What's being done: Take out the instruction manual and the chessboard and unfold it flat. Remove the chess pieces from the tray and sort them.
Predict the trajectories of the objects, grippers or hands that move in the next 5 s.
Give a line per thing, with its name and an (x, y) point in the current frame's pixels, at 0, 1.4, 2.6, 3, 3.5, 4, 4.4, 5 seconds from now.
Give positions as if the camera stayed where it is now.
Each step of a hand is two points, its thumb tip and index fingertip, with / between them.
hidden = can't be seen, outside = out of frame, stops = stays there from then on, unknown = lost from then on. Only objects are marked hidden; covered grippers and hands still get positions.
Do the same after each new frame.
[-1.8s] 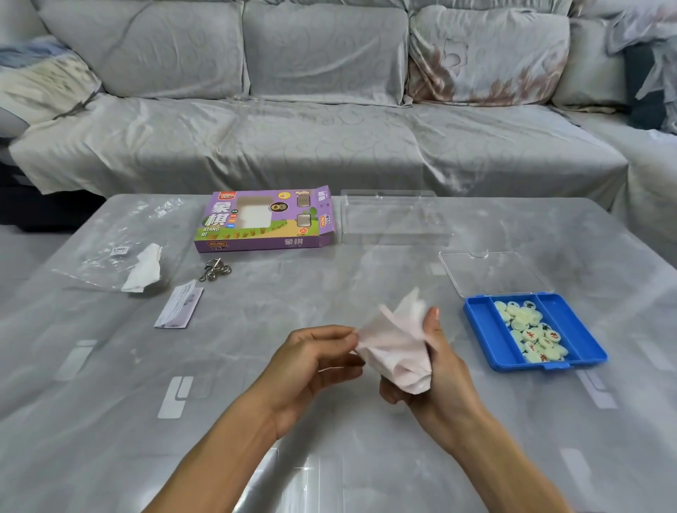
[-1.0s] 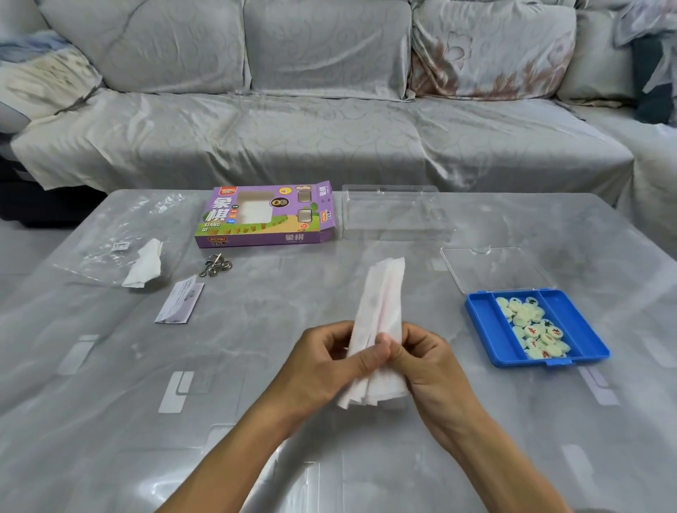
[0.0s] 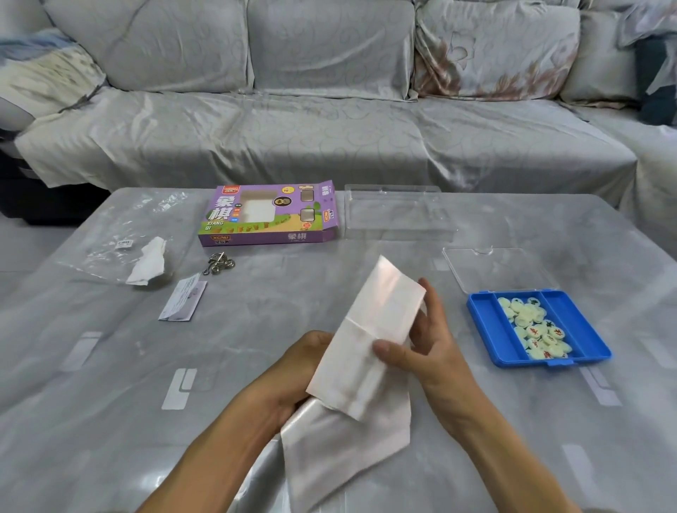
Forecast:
white chessboard sheet with red grid: (354, 376) (353, 404) (373, 381) (330, 362) (333, 348) (323, 339) (316, 339) (315, 338)
left hand: (363, 359)/(372, 371) (352, 327)/(365, 343) (366, 343)/(364, 336) (252, 351)/(242, 338) (321, 370)/(306, 318) (313, 359)/(296, 308) (405, 386)/(401, 330) (412, 411)/(407, 355)
right hand: (368, 353)/(404, 281) (373, 340)/(374, 352) (399, 333)/(384, 347) (416, 353)/(423, 366) (413, 316)/(425, 313) (338, 382)/(345, 344) (426, 318)/(421, 310) (509, 344)/(529, 364)

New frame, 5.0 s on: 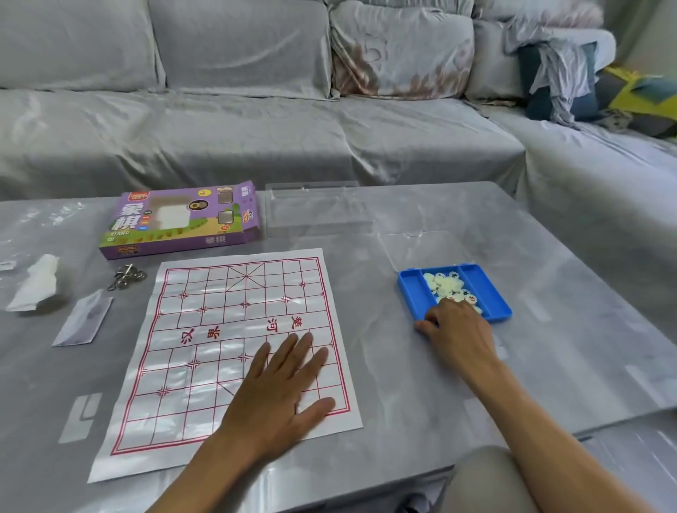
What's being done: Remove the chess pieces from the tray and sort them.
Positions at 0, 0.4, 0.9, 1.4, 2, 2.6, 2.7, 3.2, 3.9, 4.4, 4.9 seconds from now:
blue tray with clear lid: (454, 294) (492, 292) (494, 291) (487, 281) (480, 281) stops
handful of cream chess pieces: hidden hidden hidden hidden hidden hidden hidden (482, 283) (398, 296) (391, 294) (391, 294)
right hand: (418, 319)/(435, 335) (455, 310)/(466, 325) (457, 312)/(466, 321) (456, 308)/(469, 313) (480, 286)/(475, 271) (482, 287)/(473, 273) (484, 294)/(472, 277) (481, 286)/(478, 280) (390, 283)/(392, 281) (461, 267)/(451, 260) (477, 288)/(472, 284)

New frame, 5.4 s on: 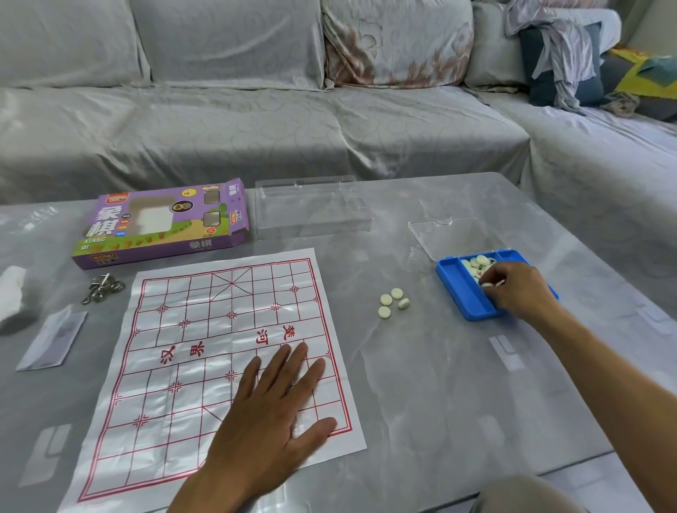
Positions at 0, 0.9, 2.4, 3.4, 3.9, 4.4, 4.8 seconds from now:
right hand: (484, 285)/(481, 282) (393, 312)/(401, 305) (489, 299)/(477, 286) (400, 298)/(399, 297) (487, 302)/(490, 304) (394, 304)/(405, 309) (489, 294)/(481, 289)

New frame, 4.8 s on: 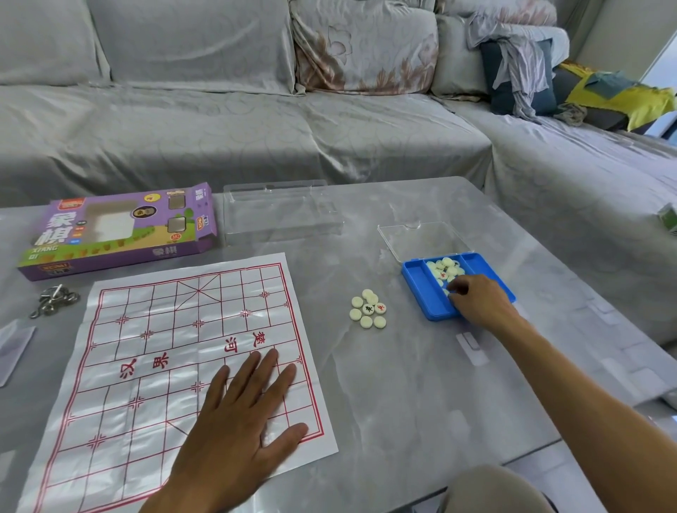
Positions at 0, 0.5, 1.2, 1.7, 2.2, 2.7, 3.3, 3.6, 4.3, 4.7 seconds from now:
round cream chess piece: hidden (448, 275) (367, 327) stops
round cream chess piece: hidden hidden hidden hidden hidden hidden hidden (430, 290) (375, 342) (375, 342)
left hand: (305, 423)/(294, 358) (303, 425)/(294, 360) (304, 423)/(294, 364) (304, 424)/(294, 360) (305, 423)/(296, 361) (302, 422)/(294, 359) (305, 425)/(296, 360) (305, 422)/(295, 358) (302, 424)/(291, 373) (303, 425)/(291, 373)
right hand: (456, 293)/(449, 288) (443, 273)/(447, 273) (472, 288)/(459, 284) (453, 298)/(452, 295) (452, 298)/(451, 295) (344, 324)/(343, 324) (458, 301)/(454, 304) (428, 288)/(429, 281) (451, 287)/(445, 279) (442, 276)/(448, 275)

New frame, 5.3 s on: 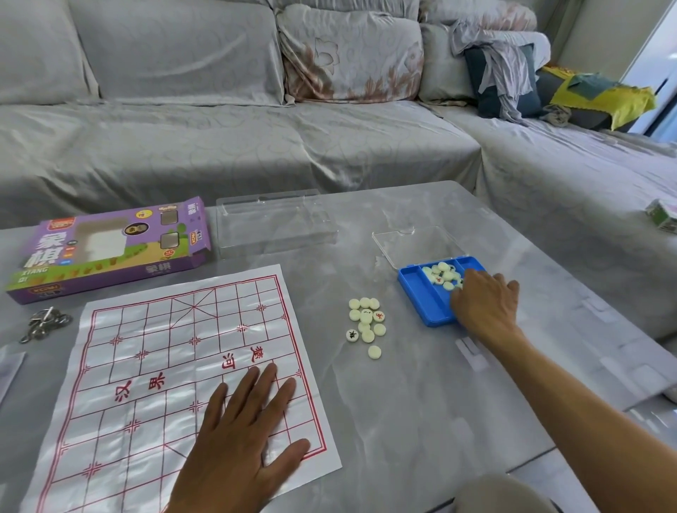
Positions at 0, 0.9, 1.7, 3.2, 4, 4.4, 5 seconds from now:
right hand: (462, 291)/(462, 295) (374, 309)/(384, 315) (403, 306)/(410, 308) (443, 292)/(437, 282) (415, 289)/(415, 291) (449, 296)/(455, 296) (409, 300)/(410, 305)

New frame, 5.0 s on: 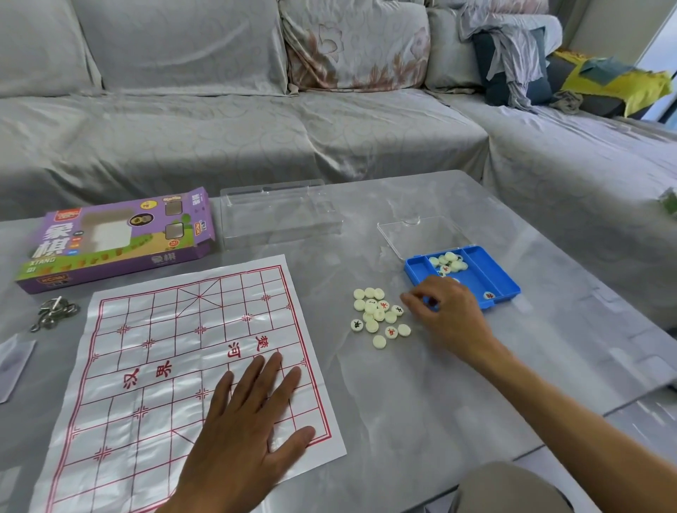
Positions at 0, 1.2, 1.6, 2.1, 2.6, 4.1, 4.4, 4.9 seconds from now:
cream chess piece with red character: (489, 295) hidden (458, 288) hidden hidden (398, 295) (402, 301) (402, 301)
right hand: (415, 290)/(415, 294) (482, 286)/(482, 292) (455, 289)/(462, 287) (450, 284)/(451, 277) (454, 278)/(458, 277) (379, 290)/(385, 294) (455, 275)/(438, 269) (429, 279)/(432, 275)

